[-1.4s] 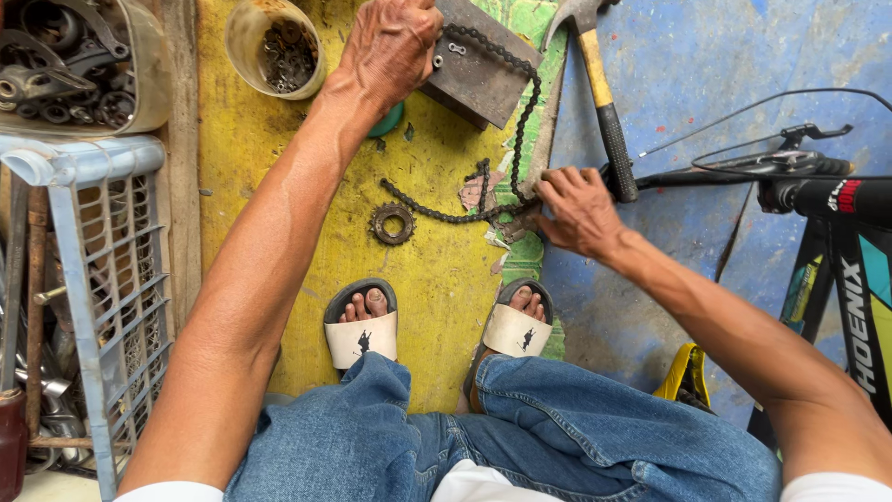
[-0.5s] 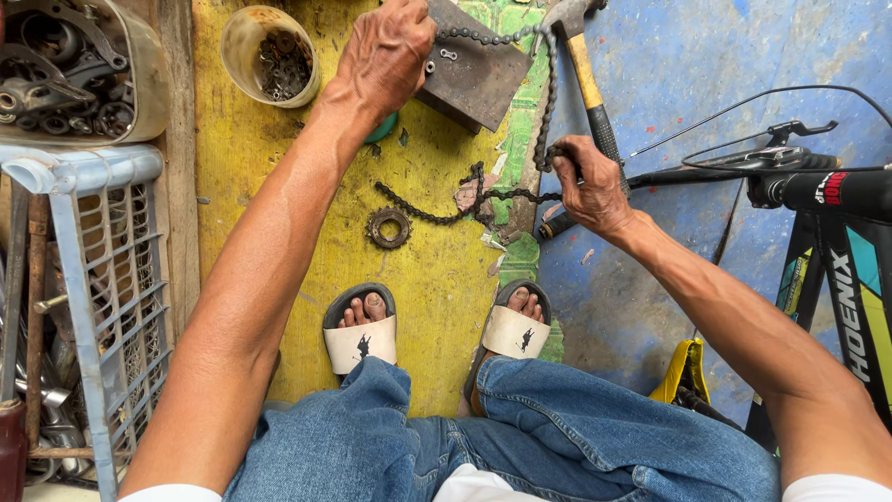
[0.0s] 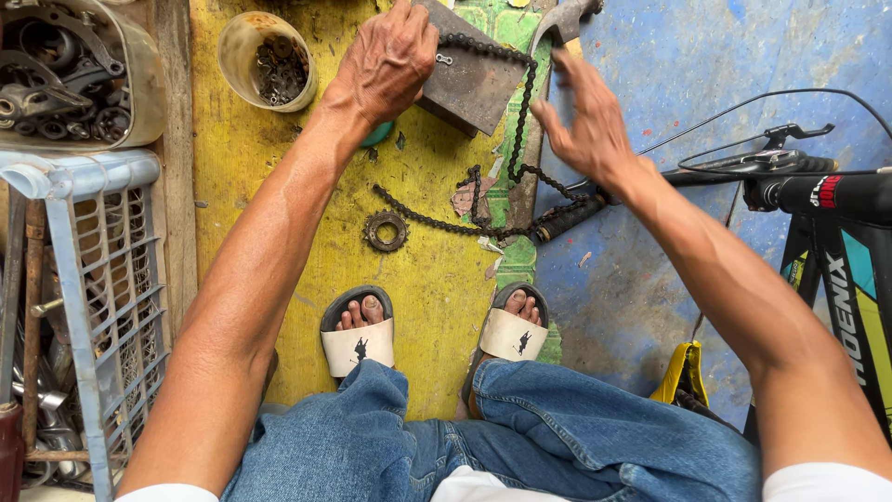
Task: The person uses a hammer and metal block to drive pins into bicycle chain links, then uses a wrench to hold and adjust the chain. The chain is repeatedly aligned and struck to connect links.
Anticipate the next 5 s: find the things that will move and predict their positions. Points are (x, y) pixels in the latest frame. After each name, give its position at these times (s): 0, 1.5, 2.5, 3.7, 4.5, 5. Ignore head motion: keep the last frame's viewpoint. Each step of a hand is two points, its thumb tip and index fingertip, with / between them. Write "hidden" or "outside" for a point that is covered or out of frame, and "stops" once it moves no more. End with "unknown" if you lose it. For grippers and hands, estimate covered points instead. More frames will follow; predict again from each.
black bicycle chain: (514, 167) (510, 226) (490, 221) stops
left hand: (409, 48)/(413, 44) (426, 121)/(422, 136) (420, 104)/(394, 129) (415, 121)/(423, 113) (416, 129)/(426, 110) (420, 130)/(424, 116)
right hand: (537, 106)/(550, 74) (512, 143)/(514, 130) (472, 139)/(489, 135) (507, 146)/(512, 123) (500, 145)/(499, 139) (468, 58)/(469, 49)

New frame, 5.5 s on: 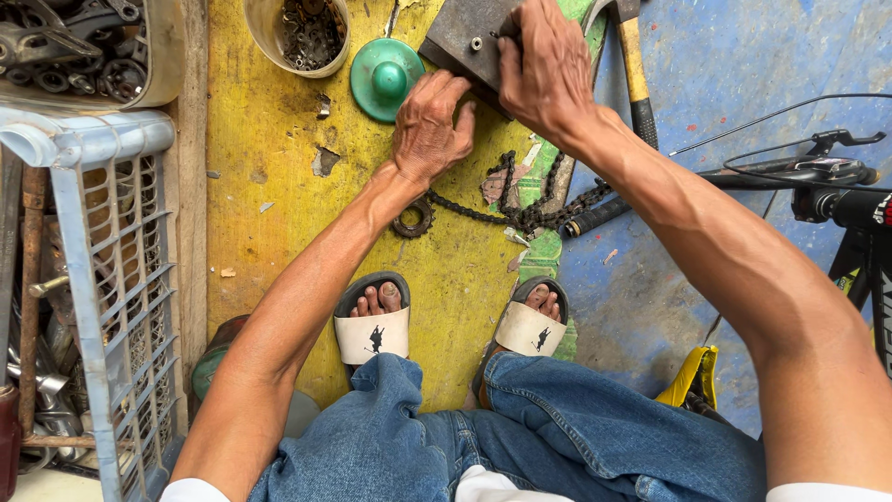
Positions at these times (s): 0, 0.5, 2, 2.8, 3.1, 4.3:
small silver chain link plate: (499, 35) (507, 118) hidden hidden hidden hidden
left hand: (464, 101)/(466, 88) (503, 119)/(504, 123) (474, 110)/(458, 125) (462, 74)/(455, 109) (496, 89)/(457, 117) (472, 80)/(484, 88)
right hand: (503, 37)/(514, 36) (522, 122)/(523, 114) (492, 113)/(486, 93) (496, 90)/(498, 87) (503, 94)/(505, 98) (500, 95)/(502, 95)

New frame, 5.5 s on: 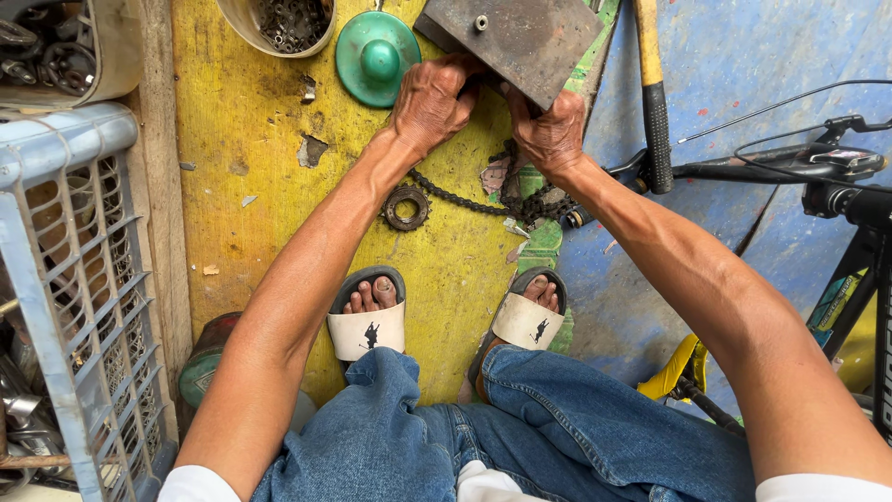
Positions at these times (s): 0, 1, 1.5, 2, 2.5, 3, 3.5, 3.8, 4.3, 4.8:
claw hammer with yellow and black handle: (651, 78) (651, 78) (651, 78) (652, 68) (671, 87) (545, 171) (555, 163) (555, 161) (562, 175) outside
left hand: (479, 77)/(487, 75) (471, 86)/(473, 70) (477, 87)/(460, 93) (473, 93)/(453, 96) (488, 87)/(449, 99) (482, 92)/(470, 86) (475, 96)/(477, 83) (473, 95)/(489, 75) (474, 92)/(476, 85) (466, 94)/(472, 98)
right hand: (505, 81)/(507, 78) (499, 87)/(503, 85) (495, 80)/(501, 82) (615, 65)/(651, 28) (660, 78)/(657, 83) (550, 187)/(553, 163) (551, 167)/(552, 149) (552, 171)/(558, 165) (572, 188)/(573, 167) outside

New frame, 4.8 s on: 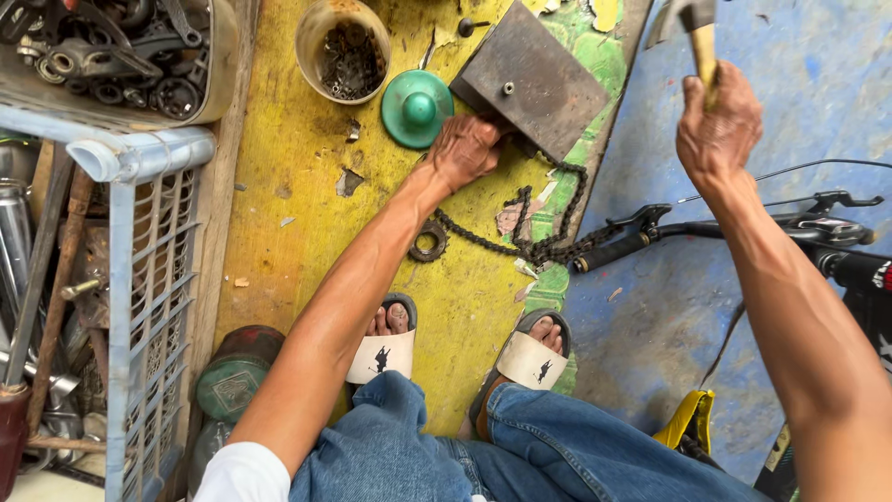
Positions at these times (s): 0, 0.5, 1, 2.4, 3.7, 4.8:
claw hammer with yellow and black handle: (705, 63) (677, 105) stops
rusty metal block: (530, 81) (530, 81) (530, 81) outside hidden hidden
left hand: (488, 145)/(493, 148) (492, 155)/(507, 136) (480, 167)/(489, 158) stops
right hand: (692, 75)/(710, 60) (550, 96)/(554, 59) (517, 208)/(514, 196) (534, 21)/outside (489, 159)/(488, 143) (488, 162)/(488, 148)

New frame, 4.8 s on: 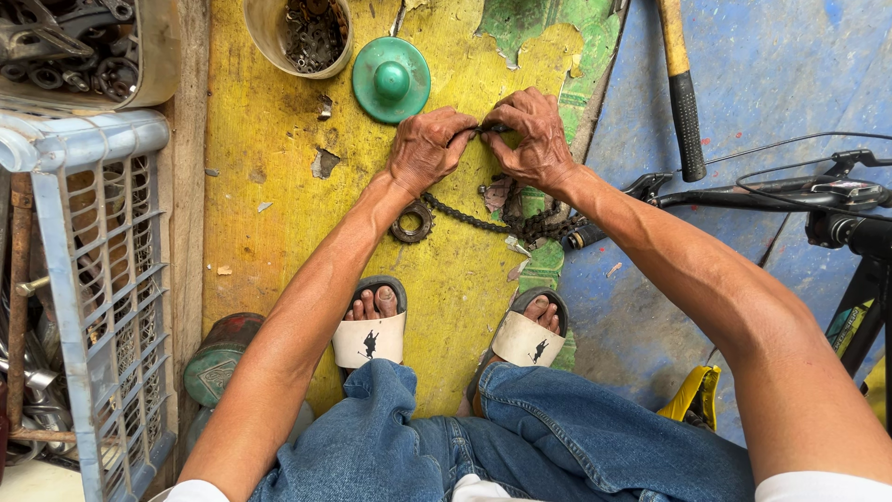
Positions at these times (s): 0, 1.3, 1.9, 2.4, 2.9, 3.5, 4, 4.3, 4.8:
black bicycle chain: (527, 226) (533, 227) (530, 227) (532, 227) (534, 226) (534, 227) (516, 239) (474, 293) (474, 293)
claw hammer with yellow and black handle: (679, 72) (581, 177) (550, 189) (549, 190) (612, 99) (676, 49) (669, 19) (632, 63) (632, 63)
left hand: (470, 133)/(472, 124) (467, 134)/(472, 125) (468, 132)/(474, 128) (468, 131)/(475, 128) (469, 136)/(473, 117) (468, 138)/(468, 108) (448, 125)/(441, 92) (384, 123)/(370, 88) (263, 205)/(242, 173)
right hand: (474, 130)/(472, 115) (585, 191)/(582, 175) (556, 207)/(552, 192) (562, 206)/(560, 187) (619, 129)/(627, 117) (671, 71)/(684, 63) (673, 26)/(697, 6) (651, 25)/(685, 3) outside

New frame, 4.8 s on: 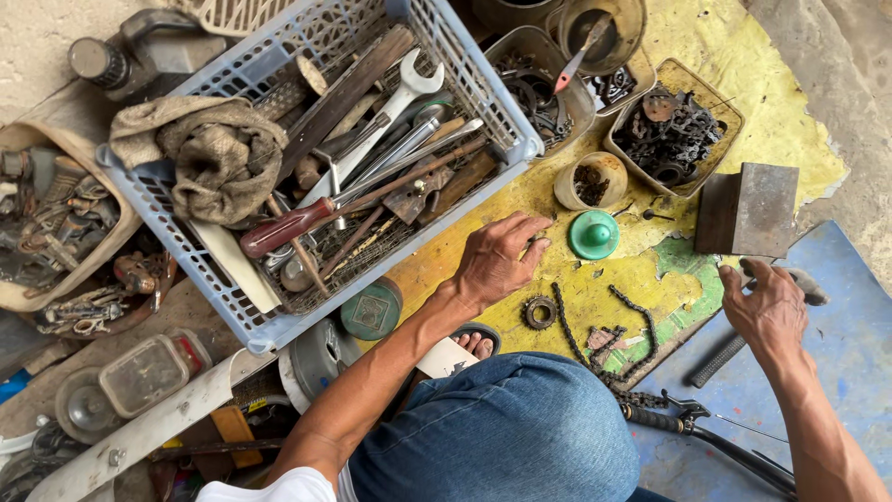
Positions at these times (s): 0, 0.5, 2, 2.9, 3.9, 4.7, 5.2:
red-handled screwdriver: (334, 205) (334, 205) (333, 189) (376, 197) (327, 152) (315, 178) (315, 178)
rusty T-handle wrench: (390, 188) (390, 188) (390, 188) (390, 188) (359, 120) stops
left hand: (542, 243)/(545, 223) (508, 297)/(512, 273) (321, 181)/(313, 153) (369, 214)/(378, 163) (310, 163)/(307, 128) (259, 273)/(266, 261) (348, 268)/(341, 248)
right hand: (725, 270)/(746, 268) (684, 266)/(702, 257) (685, 292)/(702, 286) (682, 299)/(698, 295) (680, 300)/(697, 294) (677, 303)/(696, 296) (677, 309)/(697, 304)

